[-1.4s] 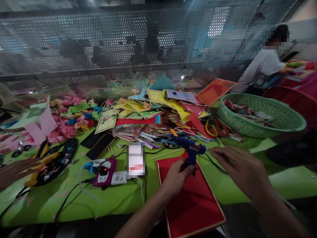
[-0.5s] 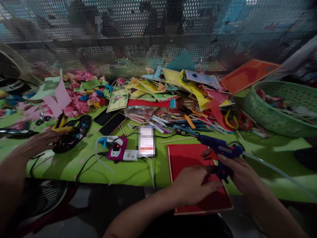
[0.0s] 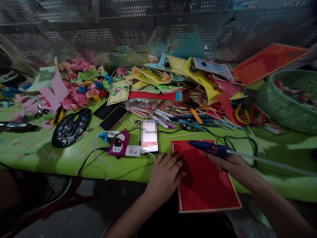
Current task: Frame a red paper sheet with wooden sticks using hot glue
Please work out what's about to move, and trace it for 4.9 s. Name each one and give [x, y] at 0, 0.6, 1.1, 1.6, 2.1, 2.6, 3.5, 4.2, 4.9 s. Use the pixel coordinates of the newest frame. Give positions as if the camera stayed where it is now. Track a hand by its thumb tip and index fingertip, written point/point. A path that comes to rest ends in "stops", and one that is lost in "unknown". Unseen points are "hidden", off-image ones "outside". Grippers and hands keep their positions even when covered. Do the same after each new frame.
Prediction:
blue hot glue gun: [214, 149] [211, 148] [211, 148] [210, 148] [212, 148] [218, 148] [218, 148] [219, 148] [224, 148]
right hand: [208, 156]/[214, 166] [203, 154]/[217, 167] [203, 154]/[218, 167] [202, 154]/[217, 168] [205, 154]/[219, 169] [211, 154]/[225, 171] [212, 154]/[226, 172] [212, 153]/[226, 170] [216, 154]/[231, 170]

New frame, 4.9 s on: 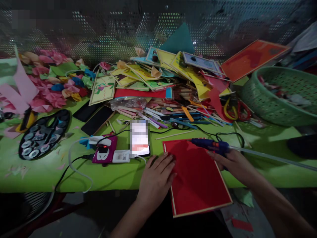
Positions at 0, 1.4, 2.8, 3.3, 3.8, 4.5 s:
blue hot glue gun: [215, 146] [222, 147] [225, 146] [229, 146] [234, 146] [226, 146]
right hand: [208, 153]/[222, 167] [214, 152]/[226, 167] [217, 152]/[228, 165] [220, 152]/[231, 165] [224, 151]/[237, 167] [217, 152]/[230, 166]

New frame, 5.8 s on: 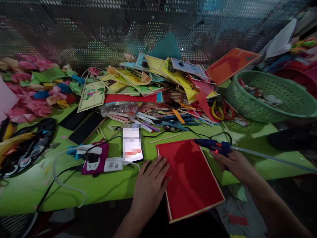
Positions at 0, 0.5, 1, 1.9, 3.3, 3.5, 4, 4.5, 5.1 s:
blue hot glue gun: [217, 146] [221, 146] [249, 141] hidden [249, 139] stops
thin wooden stick: [167, 138] [167, 138] [167, 138] [167, 138] [170, 139] [172, 141] stops
left hand: [167, 174]/[171, 165] [166, 174]/[172, 165] [164, 173]/[171, 164] [165, 173]/[171, 164] [168, 171]/[168, 158] [168, 170]/[167, 158] [168, 169]/[168, 157] [165, 164]/[165, 152] [166, 163]/[165, 150]
right hand: [210, 152]/[218, 162] [213, 151]/[224, 163] [242, 141]/[234, 147] unknown

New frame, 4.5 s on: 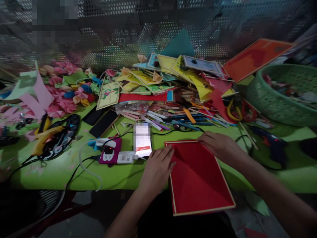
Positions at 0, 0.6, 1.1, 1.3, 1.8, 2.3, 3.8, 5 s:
left hand: [174, 161]/[174, 150] [175, 160]/[174, 149] [174, 160]/[174, 147] [175, 159]/[174, 146] [173, 157]/[173, 146] [173, 157]/[174, 146] [176, 157]/[178, 146] [176, 155]/[173, 141]
right hand: [203, 142]/[197, 143] [202, 141]/[197, 141] [202, 141]/[196, 142] [201, 141]/[195, 142] [218, 137]/[213, 138] [213, 143]/[204, 141] [211, 146]/[201, 140] [227, 150]/[218, 148]

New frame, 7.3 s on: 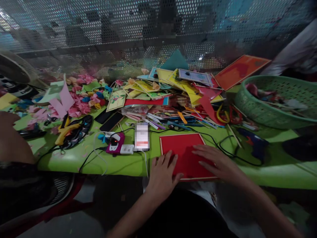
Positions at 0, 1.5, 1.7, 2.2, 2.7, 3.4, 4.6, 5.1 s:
thin wooden stick: [193, 179] [191, 177] [191, 177] [191, 177] [191, 177] [197, 176] [201, 175] [189, 172]
blue pen: hidden [189, 130] [186, 132] [193, 133] [223, 123] [229, 125] [214, 125] [218, 130]
left hand: [181, 172]/[177, 155] [170, 131]/[172, 120] [174, 134]/[175, 131] [181, 140]/[177, 140] [176, 136]/[172, 139] [190, 166]/[196, 163] [197, 171]/[202, 165] [185, 152]/[186, 153]
right hand: [200, 162]/[190, 153] [187, 131]/[185, 130] [191, 131]/[189, 130] [193, 130]/[190, 133] [223, 120]/[219, 128] [231, 120]/[232, 122] [215, 120]/[207, 123] [223, 124]/[216, 127]

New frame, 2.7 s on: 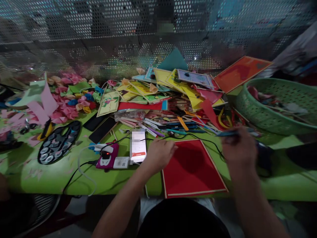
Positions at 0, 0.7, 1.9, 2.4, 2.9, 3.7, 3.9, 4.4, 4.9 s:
thin wooden stick: [197, 192] [203, 192] [208, 191] [195, 191] stops
blue pen: [232, 134] [235, 133] [219, 134] [225, 141] [206, 152] [197, 152] [192, 151] stops
left hand: [178, 147]/[173, 149] [195, 181]/[200, 177] [203, 187]/[207, 178] [188, 166]/[190, 166] [174, 170]/[173, 170] [170, 180]/[172, 179] stops
right hand: [232, 130]/[227, 138] [237, 128]/[239, 130] [220, 128]/[211, 130] [232, 133]/[222, 137] [204, 149]/[201, 148] [189, 151]/[190, 150] [184, 150]/[186, 150] stops

